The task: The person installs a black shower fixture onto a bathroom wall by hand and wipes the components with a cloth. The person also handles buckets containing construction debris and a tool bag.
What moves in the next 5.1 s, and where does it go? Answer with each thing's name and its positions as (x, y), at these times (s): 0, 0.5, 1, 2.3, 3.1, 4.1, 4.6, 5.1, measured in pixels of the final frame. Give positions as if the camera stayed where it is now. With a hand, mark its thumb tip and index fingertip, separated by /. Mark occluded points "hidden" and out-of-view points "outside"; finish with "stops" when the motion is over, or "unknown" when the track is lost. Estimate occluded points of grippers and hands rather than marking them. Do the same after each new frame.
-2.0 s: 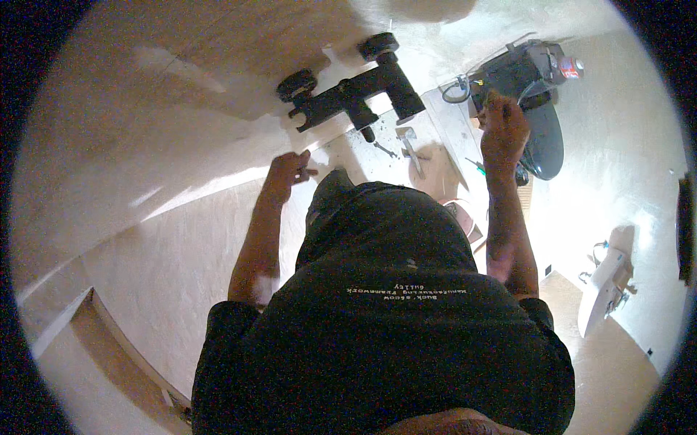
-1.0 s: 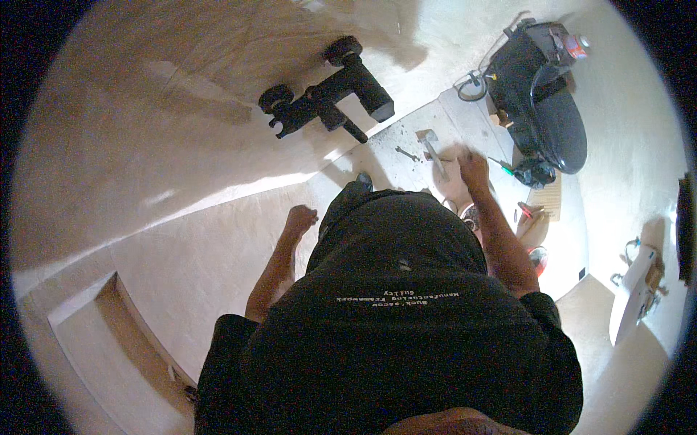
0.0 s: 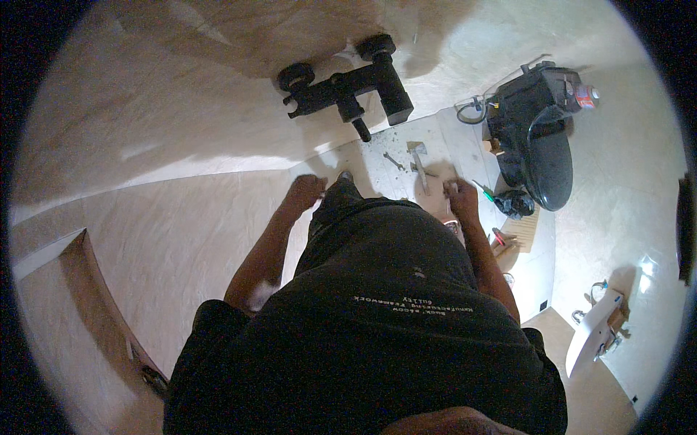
left hand: (326, 185)/(323, 189) (280, 113)/(298, 114) (286, 117)/(299, 118) (333, 123)/(326, 122) (373, 205)/(365, 203) (348, 206)/(341, 209) (355, 94)/(355, 93) (365, 106)/(365, 111)
right hand: (445, 184)/(447, 186) (407, 87)/(406, 82) (395, 84)/(389, 87) (372, 269)/(369, 269) (419, 304)/(417, 303) (424, 276)/(424, 277) (438, 263)/(439, 265) (412, 286)/(412, 287)

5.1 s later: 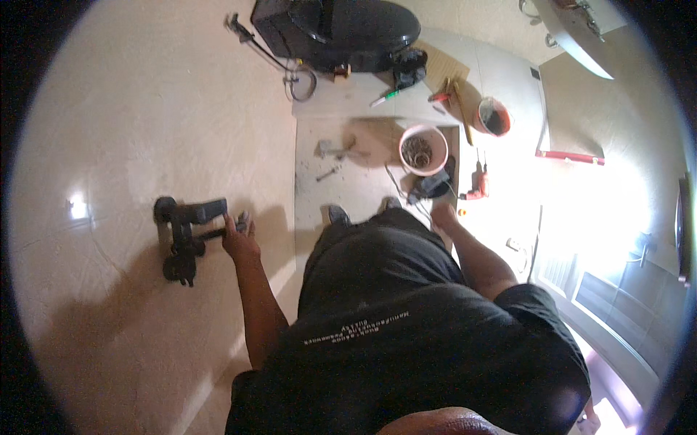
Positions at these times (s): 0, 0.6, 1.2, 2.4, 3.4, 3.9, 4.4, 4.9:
grey fabric tool pouch: (431, 185) (431, 185) (431, 185) (431, 185) (426, 178) (421, 196) (416, 205) (409, 198)
left hand: (227, 212)/(233, 210) (209, 219)/(217, 229) (258, 218)/(261, 225) (411, 128)/(390, 120) (398, 113)/(401, 105) (425, 164)/(427, 163) (405, 192)/(398, 189) (396, 190)/(395, 190)
right hand: (436, 214)/(438, 214) (415, 215)/(416, 217) (424, 238)/(426, 237) (460, 233)/(456, 236) (426, 195)/(427, 202) (411, 197)/(407, 198) (413, 213)/(412, 216) (406, 211)/(408, 219)

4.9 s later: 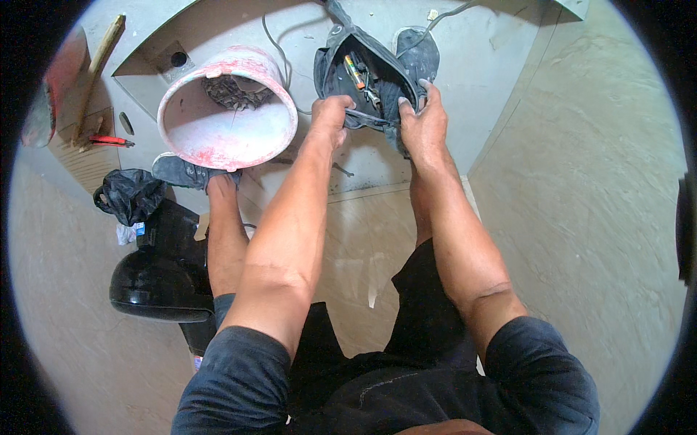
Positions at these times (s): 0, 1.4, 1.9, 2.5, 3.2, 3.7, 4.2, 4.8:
grey fabric tool pouch: (367, 82) (378, 91) (378, 91) (387, 77) (368, 49) (369, 58) (368, 67) (382, 100)
left hand: (351, 100)/(349, 99) (366, 98)/(363, 93) (371, 101)/(365, 93) (364, 64)/(352, 67) (378, 65)/(344, 61) (348, 59)/(344, 71) (358, 53)/(312, 36) (376, 72)/(379, 59)
right hand: (407, 101)/(425, 83) (434, 110)/(436, 82) (410, 92)/(409, 88) (433, 79)/(434, 60) (371, 80)/(374, 74) (371, 79)/(379, 72) (384, 76)/(395, 52) (410, 92)/(405, 70)

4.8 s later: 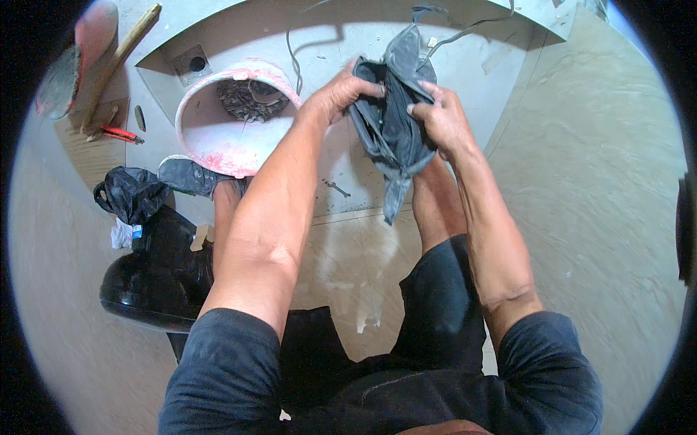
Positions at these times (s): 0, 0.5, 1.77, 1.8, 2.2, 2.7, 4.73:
grey fabric tool pouch: (394, 111) (391, 140) (401, 100) (397, 90) hidden hidden hidden
small metal hex key set: hidden hidden (319, 183) (319, 183) (330, 190) (275, 200) (258, 195)
left hand: (384, 89)/(386, 78) (351, 126)/(364, 108) (348, 159)/(333, 126) (337, 174)/(329, 152) (319, 201)/(325, 194) (304, 224)/(298, 194) (284, 252)/(293, 218)
right hand: (414, 108)/(410, 89) (427, 134)/(433, 112) (441, 117)/(433, 78) (439, 106)/(431, 67) unknown

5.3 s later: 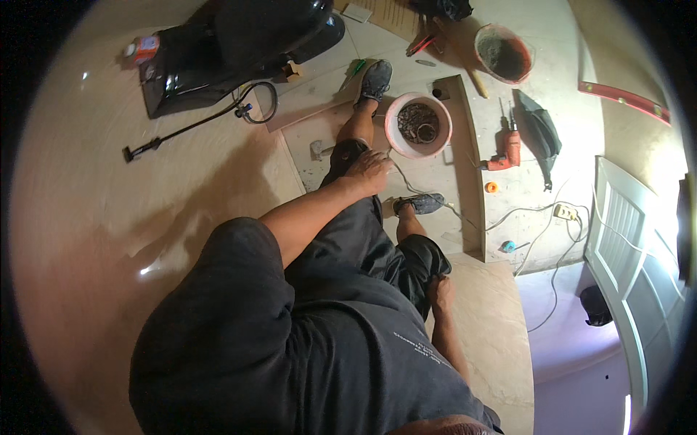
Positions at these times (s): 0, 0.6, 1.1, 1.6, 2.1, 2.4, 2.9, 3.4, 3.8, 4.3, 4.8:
left hand: (384, 173)/(388, 165) (407, 225)/(407, 224) (402, 208)/(404, 206) (399, 205)/(401, 202) (385, 209)/(388, 205) (382, 201)/(383, 195) (390, 184)/(384, 175) (390, 173)/(385, 168) (380, 168)/(376, 164) (390, 152)/(390, 148) (369, 181)/(371, 178)
right hand: (435, 275)/(437, 280) outside/(236, 390) outside/(175, 389) outside/(173, 388) outside/(175, 380) (213, 427)/(177, 372) (204, 426)/(162, 376) (179, 430)/(137, 372) (165, 424)/(128, 361) (189, 424)/(139, 381) (208, 431)/(169, 391)

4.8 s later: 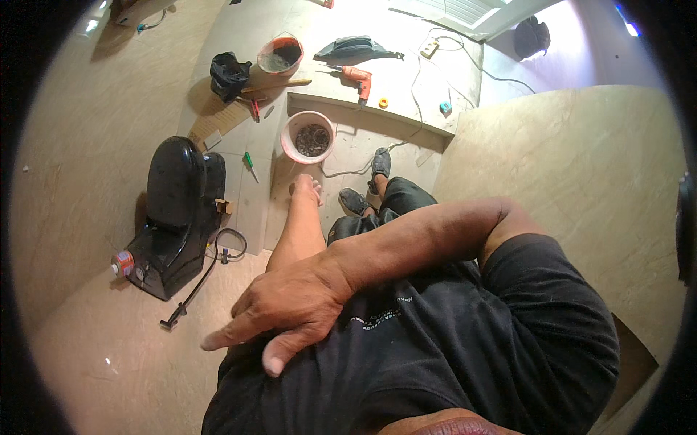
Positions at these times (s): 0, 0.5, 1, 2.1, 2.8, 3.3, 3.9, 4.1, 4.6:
left hand: (309, 176)/(311, 176) (327, 151)/(328, 153) (302, 128)/(300, 131) (502, 16)/(493, 19) (516, 17)/(506, 17) (574, 48)/(573, 53) (566, 37)/(562, 40) (570, 31)/(568, 37) (581, 41)/(579, 47)
right hand: (280, 378)/(209, 340) (380, 252)/(263, 232) (461, 47)/(459, 35) (560, 70)/(560, 71) (575, 115)/(573, 122) (611, 124)/(608, 128) (609, 101)/(608, 107) (605, 98)/(602, 96) (583, 39)/(581, 40)

